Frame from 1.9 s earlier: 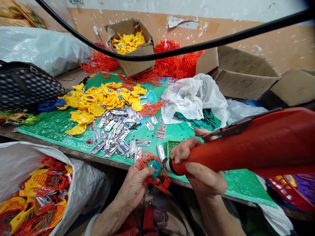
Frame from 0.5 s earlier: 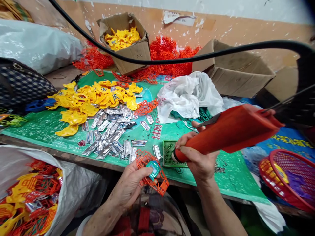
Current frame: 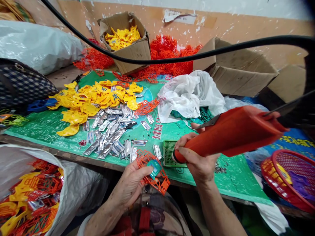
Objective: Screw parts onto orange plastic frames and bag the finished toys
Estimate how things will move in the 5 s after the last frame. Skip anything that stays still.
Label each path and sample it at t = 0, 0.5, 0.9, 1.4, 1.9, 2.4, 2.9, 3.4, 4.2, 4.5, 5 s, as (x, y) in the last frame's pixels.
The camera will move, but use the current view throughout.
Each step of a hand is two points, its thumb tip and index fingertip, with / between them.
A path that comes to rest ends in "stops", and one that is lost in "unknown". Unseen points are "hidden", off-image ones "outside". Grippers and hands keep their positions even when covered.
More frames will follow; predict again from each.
red electric screwdriver: (229, 134) (238, 144) (228, 156) (229, 154) (230, 156) (236, 167) (238, 121) (253, 88) (237, 78) stops
orange plastic frame with teal centre: (153, 171) (153, 169) (152, 169) (152, 170) (152, 171) (151, 172) (149, 176) (151, 185) (139, 191) (138, 190) (126, 200)
silver plastic side piece: (157, 152) (157, 152) (157, 152) (157, 152) (157, 152) (157, 152) (157, 152) (157, 152) hidden hidden (138, 175)
left hand: (156, 167)/(157, 160) (155, 164)/(155, 158) (154, 164)/(155, 159) (155, 164)/(155, 160) (154, 164)/(156, 162) (154, 165)/(155, 163) (147, 164)/(152, 160) (149, 176)/(150, 165) (137, 179)/(140, 168) (135, 183)/(137, 169) (123, 184)/(125, 174)
right hand: (180, 147)/(185, 141) (199, 152)/(214, 122) (191, 174)/(203, 131) (186, 172)/(199, 132) (180, 178)/(192, 134) (176, 184)/(183, 143) (189, 136)/(197, 135) (211, 122)/(219, 110) (152, 156)/(154, 153) (152, 154)/(153, 150) (143, 184)/(142, 191)

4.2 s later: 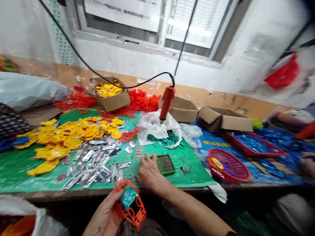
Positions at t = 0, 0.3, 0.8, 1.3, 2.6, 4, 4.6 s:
orange plastic frame with teal centre: (129, 202) (128, 204) (120, 204) (129, 192) (127, 167) (132, 166) (130, 160)
silver plastic side piece: hidden hidden (129, 183) (139, 178) (126, 168) hidden (135, 166)
left hand: (128, 189)/(129, 182) (125, 196)/(125, 185) (118, 189)/(119, 181) (126, 180)/(126, 174) (127, 167)/(125, 160) (127, 186)/(139, 167) (124, 169)/(133, 163)
right hand: (138, 174)/(139, 172) (137, 172)/(138, 170) (134, 186)/(133, 194) (140, 180)/(140, 184) (130, 176)/(123, 172) (135, 174)/(129, 176) (138, 164)/(140, 167)

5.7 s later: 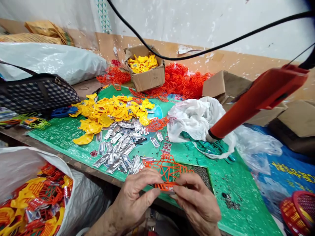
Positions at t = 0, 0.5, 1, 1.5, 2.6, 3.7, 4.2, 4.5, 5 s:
red electric screwdriver: (253, 104) (253, 104) (253, 104) (253, 104) (253, 104) (253, 104) (253, 104) (260, 105) (240, 143)
orange plastic frame with teal centre: (166, 172) (169, 178) (165, 176) (163, 167) (164, 174) (158, 187) (154, 192) stops
silver plastic side piece: (168, 190) (168, 186) (168, 182) (168, 178) hidden (158, 200) (157, 182) (157, 179) (156, 176)
left hand: (158, 188)/(167, 187) (160, 202)/(171, 197) (158, 197)/(170, 196) (154, 180)/(160, 173) (151, 186)/(160, 187) (153, 201)/(155, 213) (162, 189)/(166, 190) (162, 187)/(166, 184) (164, 183)/(166, 175)
right hand: (174, 194)/(171, 191) (177, 202)/(175, 202) (172, 200)/(168, 189) (173, 182)/(170, 178) (173, 192)/(168, 186) (163, 202)/(159, 198) (240, 155)/(262, 148) (227, 120)/(234, 107) (199, 150)/(203, 148)

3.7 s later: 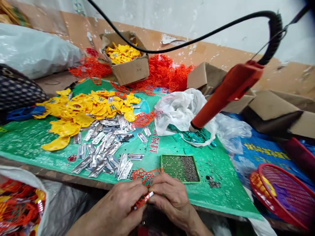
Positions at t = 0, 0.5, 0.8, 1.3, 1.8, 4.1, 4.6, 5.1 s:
red electric screwdriver: (225, 95) (225, 95) (235, 93) (219, 131) (215, 139) (212, 146) (224, 152) (224, 144)
orange plastic frame with teal centre: (146, 184) (142, 189) (142, 188) (142, 187) (143, 186) (144, 188) (145, 189) (146, 181)
silver plastic side piece: (147, 197) (145, 179) (145, 176) (143, 174) (144, 173) (148, 175) (148, 177) (145, 169)
left hand: (141, 199)/(144, 211) (150, 185)/(154, 186) (150, 183)/(155, 179) (152, 179)/(154, 170) (153, 178)/(156, 169) (155, 180)/(159, 174) (156, 183)/(158, 174) (152, 172)/(153, 166)
right hand: (150, 199)/(147, 195) (219, 142)/(237, 133) (208, 110)/(214, 97) (183, 142)/(187, 139) (182, 148)/(186, 147) (166, 162)/(178, 130) (163, 167)/(176, 131) (183, 154)/(190, 140)

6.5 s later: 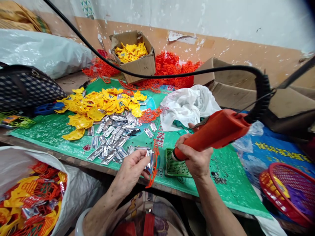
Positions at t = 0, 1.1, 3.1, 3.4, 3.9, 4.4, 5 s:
red electric screwdriver: (212, 134) hidden hidden (163, 104) stops
orange plastic frame with teal centre: (153, 167) (153, 173) (155, 166) (145, 166) (140, 157) (137, 158) (135, 156)
silver plastic side piece: (149, 161) (155, 163) (149, 163) (137, 163) (131, 157) (129, 157) (127, 154)
silver plastic side piece: (149, 132) (149, 132) (149, 132) (149, 132) (149, 132) (145, 133) (151, 160)
left hand: (152, 157)/(155, 157) (158, 159)/(156, 161) (151, 161)/(152, 153) (140, 159)/(142, 151) (133, 153)/(132, 146) (129, 154)/(129, 143) (128, 151)/(128, 143)
right hand: (179, 143)/(183, 144) (171, 152)/(181, 120) unknown

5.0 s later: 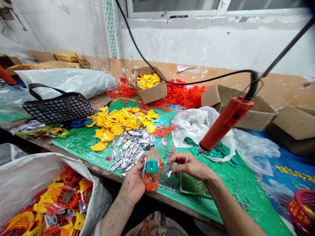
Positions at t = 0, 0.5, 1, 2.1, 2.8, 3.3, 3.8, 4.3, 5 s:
orange plastic frame with teal centre: (152, 169) (154, 171) (155, 171) (155, 175) (145, 160) (150, 164) (144, 160) (145, 160) (145, 156)
silver plastic side piece: (169, 172) (167, 171) (164, 168) (148, 167) (155, 153) (155, 158) hidden hidden hidden
silver plastic side piece: hidden hidden hidden hidden hidden hidden hidden (144, 143) (149, 156)
left hand: (145, 163)/(146, 156) (149, 162)/(151, 155) (149, 162)/(150, 156) (151, 174)/(154, 159) (141, 161)/(144, 165) (146, 171)/(148, 176) (143, 167)/(148, 170) (140, 165)/(143, 172) (142, 152)/(147, 156)
right hand: (170, 171)/(168, 166) (166, 173)/(168, 164) (163, 170)/(162, 162) (151, 169)/(146, 162) (159, 153)/(158, 155) (153, 150)/(149, 153) (142, 144)/(143, 145) (145, 143)/(144, 145) (156, 158)/(150, 160)

